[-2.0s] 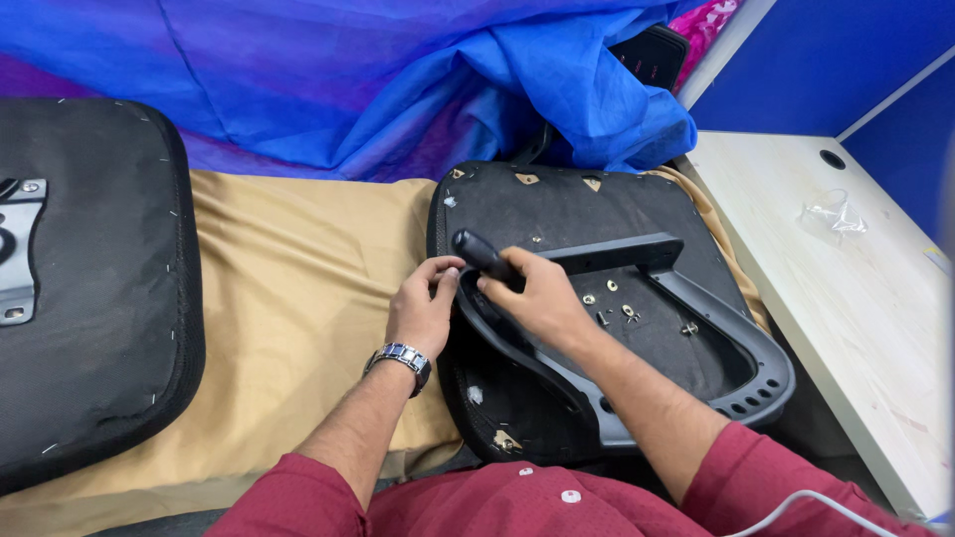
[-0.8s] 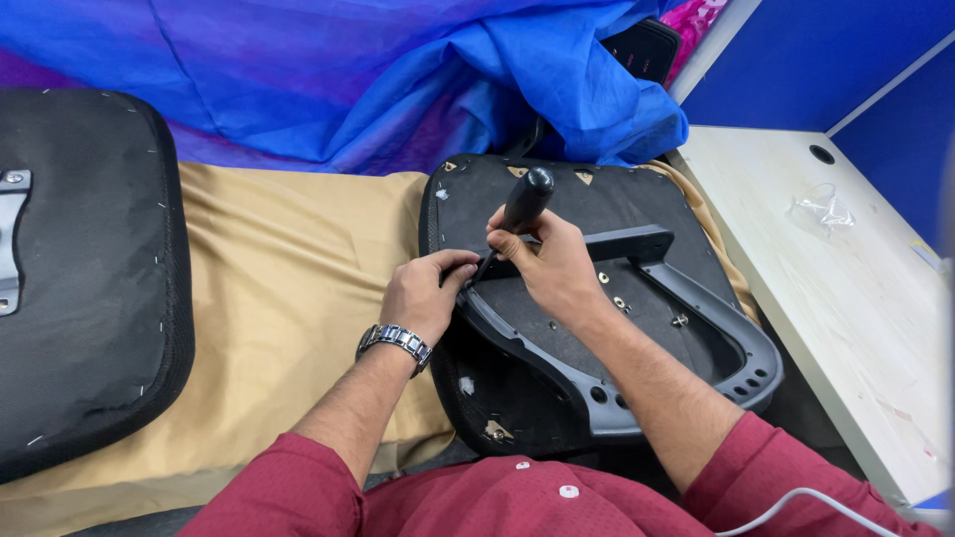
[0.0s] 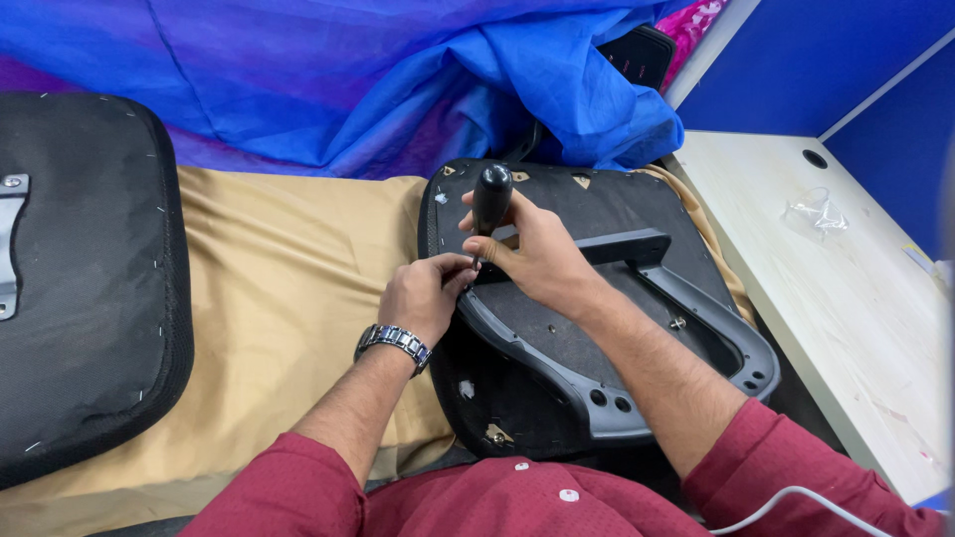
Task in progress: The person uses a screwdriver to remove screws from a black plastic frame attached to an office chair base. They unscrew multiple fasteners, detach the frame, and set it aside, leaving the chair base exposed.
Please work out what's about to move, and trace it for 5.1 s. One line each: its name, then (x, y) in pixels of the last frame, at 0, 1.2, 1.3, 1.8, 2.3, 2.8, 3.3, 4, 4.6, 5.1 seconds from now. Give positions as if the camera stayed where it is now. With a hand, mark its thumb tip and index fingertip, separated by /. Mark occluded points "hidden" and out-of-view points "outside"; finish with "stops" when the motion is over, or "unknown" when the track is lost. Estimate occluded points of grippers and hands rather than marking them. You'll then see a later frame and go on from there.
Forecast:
black-handled screwdriver: (489, 210) (482, 280) (482, 279) (478, 276) (475, 274) (472, 269) (525, 279) (669, 344) (658, 331) (656, 326)
black plastic armrest frame: (575, 389) (552, 376) (554, 376) (554, 377) (552, 377) (553, 376) (584, 392) stops
left hand: (475, 272)/(473, 264) (452, 271)/(452, 260) (451, 269)/(451, 258) (448, 267)/(451, 257) (446, 267)/(449, 257) (448, 264)/(445, 253) (488, 276)/(498, 262) (557, 312)/(550, 314) (548, 305)/(542, 309) (549, 305)/(543, 307)
right hand: (471, 245)/(470, 206) (473, 296)/(476, 281) (473, 296)/(479, 283) (473, 293)/(479, 283) (469, 288)/(481, 284) (471, 285)/(483, 285) (518, 298)/(522, 304) (642, 313)/(638, 325) (628, 304)/(629, 315) (626, 300)/(627, 312)

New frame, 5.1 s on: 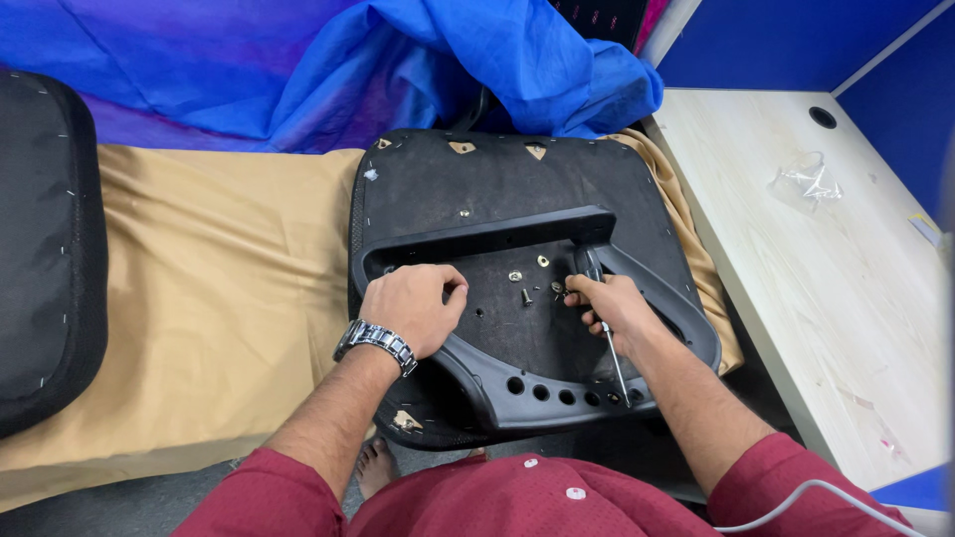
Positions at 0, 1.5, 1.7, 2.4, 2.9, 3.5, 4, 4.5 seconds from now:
black-handled screwdriver: (601, 310) (694, 321) (722, 377) (695, 398) (599, 343) (538, 335) (562, 326) (667, 329)
black plastic armrest frame: (492, 380) (449, 383) (458, 373) (546, 368) (507, 323) (452, 323) (433, 298) (446, 293)
curved silver metal strip: hidden hidden hidden hidden hidden hidden (508, 328) (592, 348)
left hand: (461, 289)/(460, 291) (356, 285)/(327, 240) (378, 283)/(368, 236) (544, 420)/(543, 359) (508, 370)/(512, 293) (483, 353)/(475, 285) (474, 333)/(458, 252) (472, 330)/(463, 255)
right hand: (570, 282)/(573, 294) (671, 314)/(687, 321) (709, 349)/(710, 350) (739, 362)/(710, 352) (657, 293)/(608, 275) (553, 264)/(548, 241) (555, 295)/(548, 281) (656, 298)/(653, 287)

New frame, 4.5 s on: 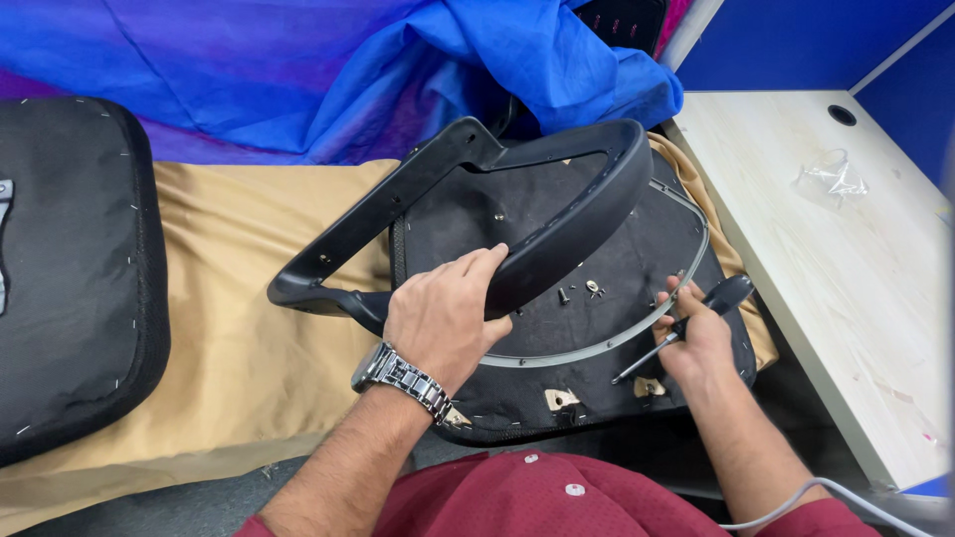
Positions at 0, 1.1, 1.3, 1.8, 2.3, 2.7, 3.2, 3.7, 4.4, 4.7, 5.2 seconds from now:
black-handled screwdriver: (697, 318) (661, 290) (597, 279) (563, 279) (555, 273) (572, 241) (401, 268) (258, 327) outside outside outside
black plastic armrest frame: (522, 268) (538, 187) (478, 125) (392, 254) (376, 308) (366, 314) (305, 345) stops
curved silver metal strip: (624, 337) (451, 383) stops
left hand: (509, 321)/(499, 247) (531, 234)/(510, 152) (507, 171)/(457, 94) (298, 197)/(302, 183) (345, 298)/(356, 302) (367, 309)/(384, 337) (323, 449)/(324, 479) (43, 534)/(56, 526) outside outside outside
right hand: (685, 287)/(681, 276) (628, 289)/(625, 270) (566, 279)/(559, 265) (536, 246)/(526, 259) (526, 260)/(529, 260) (543, 234)/(555, 233) (376, 240)/(366, 274) (212, 324)/(235, 346) outside outside outside

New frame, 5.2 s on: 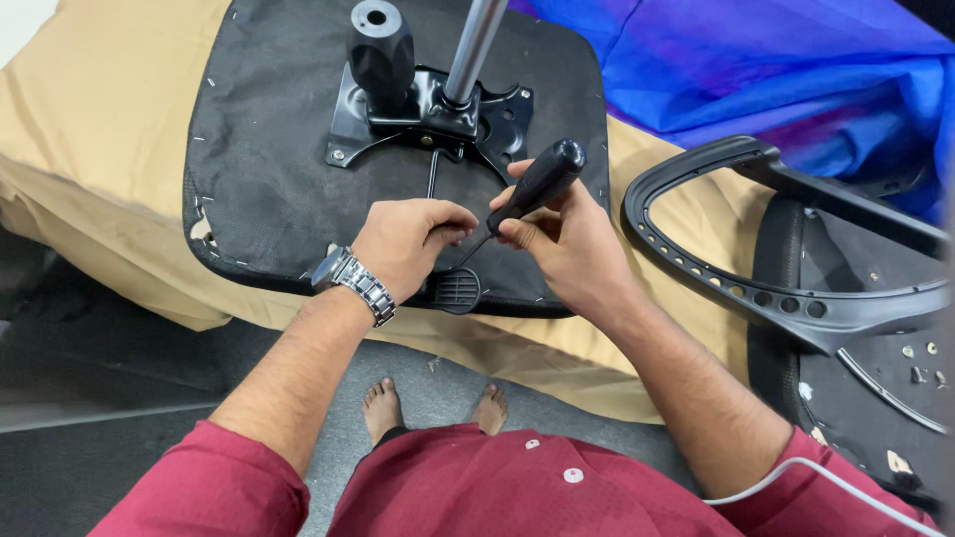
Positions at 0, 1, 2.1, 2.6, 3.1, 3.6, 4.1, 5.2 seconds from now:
black-handled screwdriver: (527, 192) (502, 196) (491, 179) (496, 178) (513, 176) stops
left hand: (462, 228)/(471, 216) (473, 248)/(468, 239) (474, 253)/(468, 241) (482, 250)/(482, 231) (484, 250)/(481, 242) (481, 248)/(480, 242) (486, 245)/(480, 234) (491, 251)/(489, 246)
right hand: (505, 226)/(516, 174) (474, 239)/(483, 202) (470, 229)/(467, 180) (468, 228)/(468, 179) (483, 224)/(481, 174) (476, 217)/(482, 167) (475, 224)/(484, 189) (481, 223)/(487, 179)

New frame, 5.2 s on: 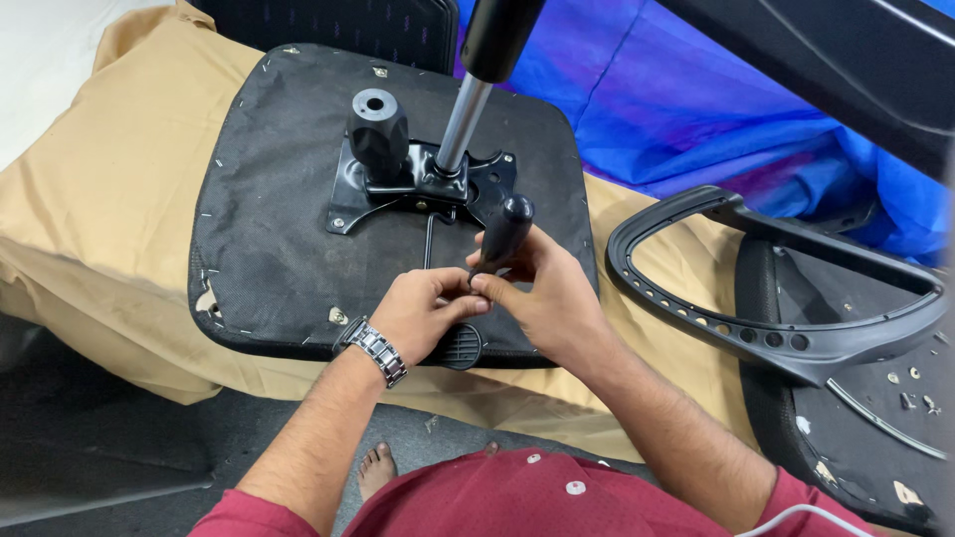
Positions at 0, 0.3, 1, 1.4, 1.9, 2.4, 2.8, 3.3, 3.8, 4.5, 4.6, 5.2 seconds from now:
right hand: (474, 281)/(477, 241) (471, 288)/(484, 265) (469, 276)/(482, 229) (471, 282)/(481, 229) (472, 285)/(482, 243) (469, 289)/(484, 247) (474, 281)/(487, 238) (472, 288)/(486, 248) (478, 287)/(490, 254) (486, 279)/(488, 225) (473, 283)/(484, 232) (478, 283)/(486, 242)

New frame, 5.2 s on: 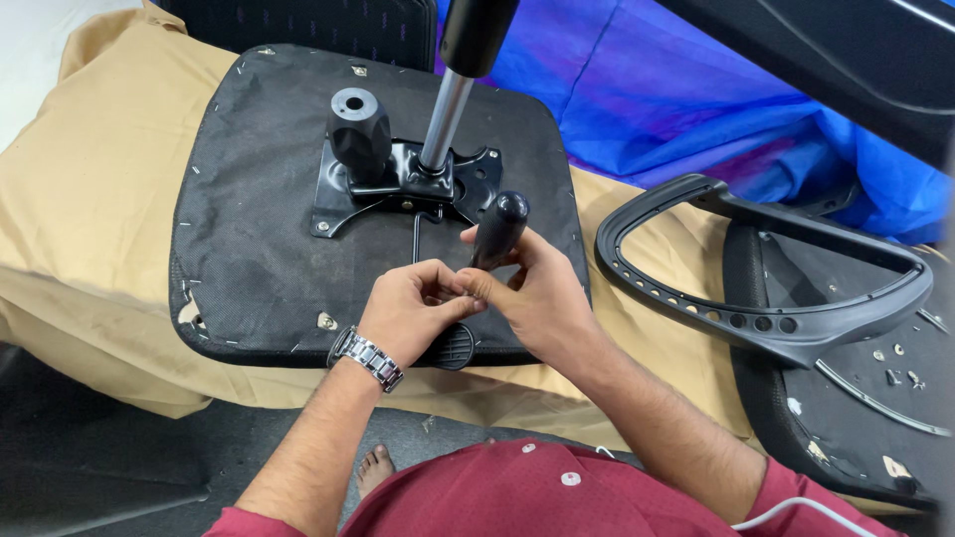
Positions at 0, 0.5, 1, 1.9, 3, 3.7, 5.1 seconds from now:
right hand: (464, 282)/(471, 241) (465, 279)/(475, 233) (465, 275)/(473, 218) (465, 275)/(472, 220) (465, 268)/(466, 227) (462, 271)/(466, 223) (476, 273)/(486, 215)

